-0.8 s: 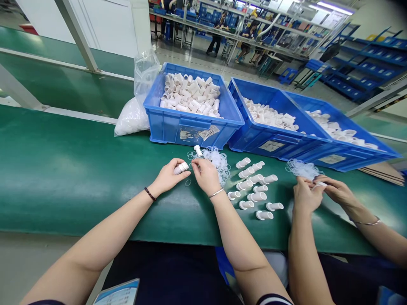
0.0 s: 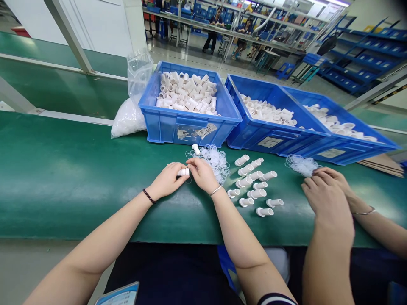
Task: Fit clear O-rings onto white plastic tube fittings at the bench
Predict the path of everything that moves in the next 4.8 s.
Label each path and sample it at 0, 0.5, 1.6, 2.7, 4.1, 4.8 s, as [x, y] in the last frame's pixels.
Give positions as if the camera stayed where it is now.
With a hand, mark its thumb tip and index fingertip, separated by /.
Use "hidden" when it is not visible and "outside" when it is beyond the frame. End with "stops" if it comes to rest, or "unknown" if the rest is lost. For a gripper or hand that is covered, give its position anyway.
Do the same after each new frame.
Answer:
white plastic tube fitting: [183, 172] [181, 166] [176, 169] [237, 158] [240, 155] [240, 155]
white plastic tube fitting: [196, 149] [196, 149] [196, 149] [196, 149] [189, 172] [179, 164]
clear O-ring: [188, 171] [183, 162] [178, 161] hidden hidden hidden
left hand: [188, 176]/[188, 174] [182, 163]/[182, 164] [176, 159]/[180, 157] [178, 163]/[177, 159] [190, 175]/[192, 161] [185, 169]/[183, 159]
right hand: [190, 166]/[187, 165] [185, 165]/[183, 163] [181, 170]/[180, 162] [237, 149]/[239, 147] [202, 153]/[195, 145] [192, 163]/[191, 163]

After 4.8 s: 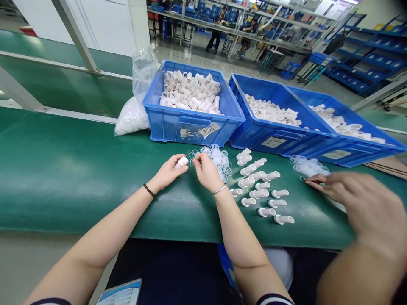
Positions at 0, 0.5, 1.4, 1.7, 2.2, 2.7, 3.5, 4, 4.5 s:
white plastic tube fitting: [182, 162] [185, 171] [181, 167] [181, 169] [181, 167] [171, 158] [258, 151] hidden hidden
clear O-ring: [192, 162] [190, 170] [185, 161] [184, 161] [184, 161] hidden hidden hidden hidden
left hand: [188, 167]/[186, 157] [190, 174]/[189, 171] [185, 160]/[186, 162] [185, 160]/[185, 163] [184, 160]/[186, 161] [169, 152]/[171, 153] [181, 159]/[180, 160] [186, 163]/[187, 165] [186, 163]/[188, 164]
right hand: [195, 161]/[193, 161] [192, 163]/[191, 165] [188, 162]/[188, 161] [187, 162]/[188, 162] [188, 164]/[187, 163] [180, 170]/[179, 167] [261, 150]/[262, 148] [224, 104]/[225, 106] [199, 113]/[200, 111]

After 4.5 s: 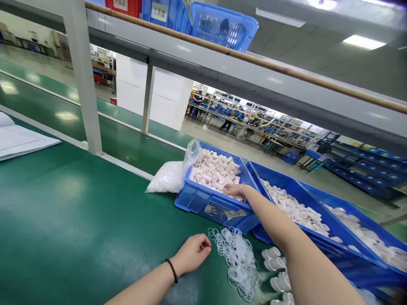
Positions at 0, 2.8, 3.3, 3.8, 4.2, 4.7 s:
handful of white tube fittings: hidden hidden hidden [248, 168] [222, 222] [208, 225]
left hand: [209, 249]/[211, 251] [211, 251]/[211, 252] [211, 250]/[212, 251] [212, 252]/[211, 237] [216, 263]/[193, 224] [206, 252]/[192, 214]

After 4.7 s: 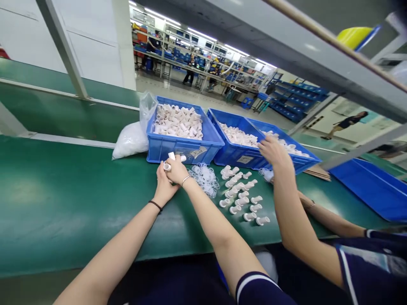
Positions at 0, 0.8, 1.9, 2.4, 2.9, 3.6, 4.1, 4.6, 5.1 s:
handful of white tube fittings: [173, 161] [172, 171] [179, 170] stops
white plastic tube fitting: hidden hidden [150, 167] [161, 168] [176, 176] [184, 183] [183, 181] hidden hidden
white plastic tube fitting: hidden [181, 174] [189, 178] stops
clear O-ring: hidden hidden hidden hidden [191, 172] [188, 181] [186, 178] hidden hidden
left hand: [180, 183]/[163, 162] [179, 182]/[168, 163] [155, 167]/[150, 164] [166, 169]/[163, 165] [182, 177]/[175, 172] [188, 186]/[186, 182] [186, 180]/[184, 178] [181, 175]/[180, 175] [178, 187]/[181, 179]
right hand: [164, 174]/[163, 168] [180, 181]/[181, 167] [197, 172]/[194, 171] [194, 173]/[193, 174] [195, 172]/[193, 173] [190, 178]/[186, 178] [189, 176]/[185, 178] unknown

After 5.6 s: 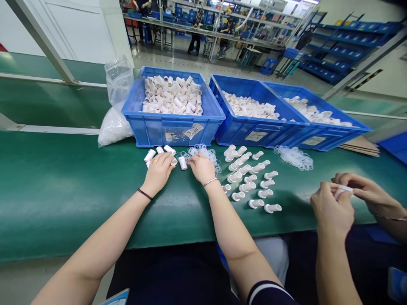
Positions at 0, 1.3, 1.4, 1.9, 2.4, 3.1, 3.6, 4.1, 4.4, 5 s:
white plastic tube fitting: hidden [186, 175] [186, 175] [195, 164] hidden hidden hidden [187, 174] [183, 175] hidden
white plastic tube fitting: [173, 161] [172, 169] [171, 170] [199, 154] hidden hidden [188, 166] stops
white plastic tube fitting: [182, 163] [182, 163] [182, 163] [182, 163] [181, 163] [175, 168] [175, 170] [176, 172] [172, 169] [171, 172]
clear O-ring: hidden hidden hidden hidden hidden [188, 161] [179, 168] [180, 170] [172, 165] [171, 165]
left hand: [173, 166]/[175, 160] [172, 167]/[174, 166] [170, 164]/[173, 167] [171, 166]/[171, 161] [188, 178]/[188, 167] [177, 170]/[176, 163] [179, 170]/[175, 166] [178, 175]/[178, 167] [170, 166]/[172, 165] [167, 162]/[173, 167]
right hand: [191, 160]/[189, 162] [177, 162]/[176, 164] [175, 163]/[174, 163] [200, 147]/[195, 150] [193, 160]/[192, 161] [191, 161]/[191, 163] [181, 165]/[180, 166] [179, 164]/[181, 164] [176, 163]/[176, 163] [174, 165]/[173, 162]

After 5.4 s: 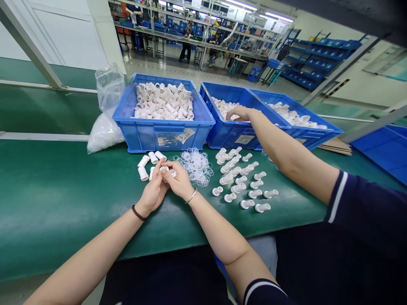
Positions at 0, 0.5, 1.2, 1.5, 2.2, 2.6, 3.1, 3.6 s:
white plastic tube fitting: [172, 173] [170, 169] [167, 164] [165, 164] hidden hidden hidden hidden
white plastic tube fitting: [164, 170] [166, 174] [159, 166] [156, 165] [159, 167] [235, 142] [254, 156] hidden
left hand: [163, 170]/[165, 161] [163, 168]/[166, 162] [149, 164]/[156, 157] [147, 165]/[155, 156] [152, 170]/[154, 159] [179, 186]/[182, 181] [182, 192]/[185, 190] [182, 193]/[186, 190]
right hand: [162, 171]/[161, 166] [155, 178]/[161, 158] [167, 171]/[167, 163] [165, 172]/[169, 162] [160, 174]/[160, 164] [233, 146]/[238, 140] [252, 149]/[257, 148] [239, 147]/[246, 142]

